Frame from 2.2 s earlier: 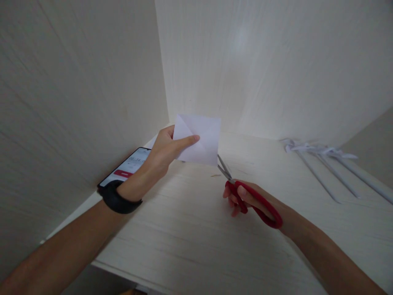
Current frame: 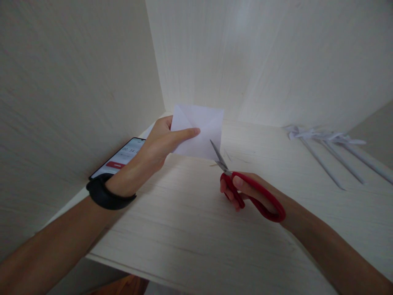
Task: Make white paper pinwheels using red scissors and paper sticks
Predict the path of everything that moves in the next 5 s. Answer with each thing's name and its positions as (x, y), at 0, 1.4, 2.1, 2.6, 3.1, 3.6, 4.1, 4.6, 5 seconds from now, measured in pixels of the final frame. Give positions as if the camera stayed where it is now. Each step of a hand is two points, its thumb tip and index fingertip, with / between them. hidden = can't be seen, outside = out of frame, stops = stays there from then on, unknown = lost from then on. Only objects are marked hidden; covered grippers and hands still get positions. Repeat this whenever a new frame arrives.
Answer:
right hand: (230, 176)/(226, 197) (225, 174)/(233, 201) (227, 177)/(231, 201) (223, 178)/(239, 204) (222, 179)/(240, 203) (226, 175)/(238, 199) (228, 176)/(243, 200) (228, 176)/(246, 201) (227, 176)/(248, 203)

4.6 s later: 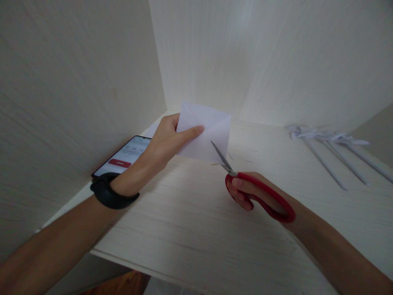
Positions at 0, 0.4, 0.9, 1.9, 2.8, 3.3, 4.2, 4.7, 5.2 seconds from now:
left hand: (206, 127)/(202, 127) (205, 127)/(202, 127) (204, 127)/(203, 127) (206, 126)/(203, 127) (209, 129)/(205, 131) (209, 130)/(206, 131) (209, 129)/(206, 131) (211, 128)/(207, 133) (209, 125)/(208, 135)

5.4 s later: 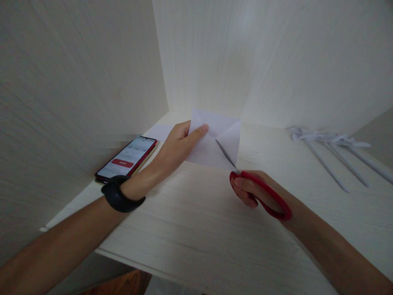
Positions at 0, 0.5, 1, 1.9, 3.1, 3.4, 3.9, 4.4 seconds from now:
creased white paper square: (213, 138) (214, 138) (216, 139) (220, 142) (225, 141) stops
left hand: (210, 125)/(210, 136) (214, 133)/(210, 134) (215, 136)/(212, 130) (220, 140)/(214, 131) (222, 148)/(216, 154) stops

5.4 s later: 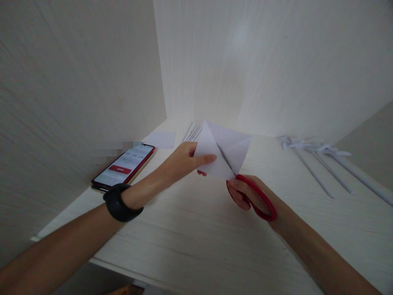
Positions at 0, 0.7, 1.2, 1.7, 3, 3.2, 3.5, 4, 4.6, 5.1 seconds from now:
red-handled scissors: (238, 179) (238, 179) (239, 178) hidden (269, 164) (269, 163) (264, 163) (272, 163) (241, 181) (241, 179)
creased white paper square: (221, 150) (222, 150) (197, 121) (223, 183) (225, 163) (225, 161) (224, 163) (216, 143) (213, 132) (227, 149)
left hand: (220, 158)/(213, 163) (222, 158)/(214, 163) (199, 130)/(195, 137) (216, 185)/(215, 185) (220, 170)/(218, 162) (220, 168)/(219, 161) (221, 157)/(220, 161) (206, 144)/(203, 149) (209, 140)/(204, 141) (223, 156)/(217, 158)
right hand: (226, 178)/(244, 197) (225, 178)/(243, 198) (233, 175)/(240, 195) unknown

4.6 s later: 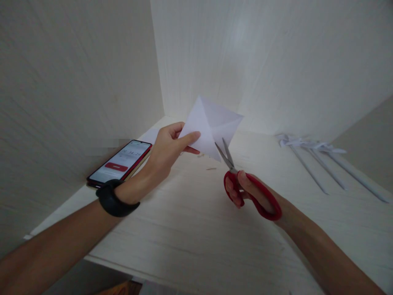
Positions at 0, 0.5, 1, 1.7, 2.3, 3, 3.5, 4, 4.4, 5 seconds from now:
red-handled scissors: (238, 176) (238, 175) (238, 175) (238, 175) (238, 174) (254, 163) (253, 162) (263, 158) (256, 162) (237, 177)
creased white paper square: (210, 127) (225, 145) (225, 150) (224, 150) (224, 150) (205, 137) (216, 170) (221, 155) (214, 142) (205, 126)
left hand: (206, 135)/(202, 137) (220, 152)/(214, 154) (222, 157)/(215, 158) (223, 158)/(214, 160) (220, 157)/(215, 159) (195, 141)/(195, 138) (212, 162)/(207, 158) (218, 161)/(213, 160) (210, 145)/(208, 143) (202, 129)/(197, 132)
right hand: (240, 169)/(242, 199) (234, 170)/(239, 197) (233, 172)/(241, 197) (233, 170)/(241, 198) (233, 168)/(239, 198) (260, 151)/(238, 172) (233, 168)/(238, 172) (239, 163)/(246, 168) (244, 158)/(240, 174) (234, 175)/(238, 193)

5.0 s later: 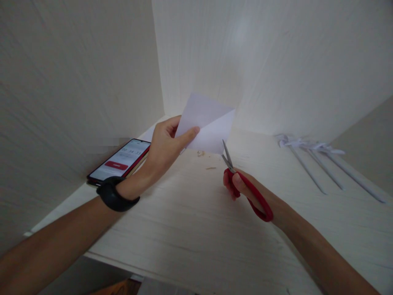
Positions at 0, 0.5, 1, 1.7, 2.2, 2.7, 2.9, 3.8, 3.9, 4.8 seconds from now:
left hand: (201, 128)/(197, 131) (204, 132)/(200, 138) (204, 133)/(200, 138) (204, 135)/(200, 138) (203, 135)/(199, 138) (204, 134)/(200, 138) (203, 134)/(200, 138) (203, 133)/(199, 138) (203, 134)/(199, 138) (205, 135)/(200, 142)
right hand: (232, 174)/(236, 191) (230, 172)/(235, 193) (230, 171)/(237, 194) (230, 172)/(235, 196) (232, 172)/(233, 196) (233, 171)/(235, 196) (234, 171)/(237, 199) (231, 172)/(235, 199) (231, 172)/(236, 200) (231, 171)/(238, 198)

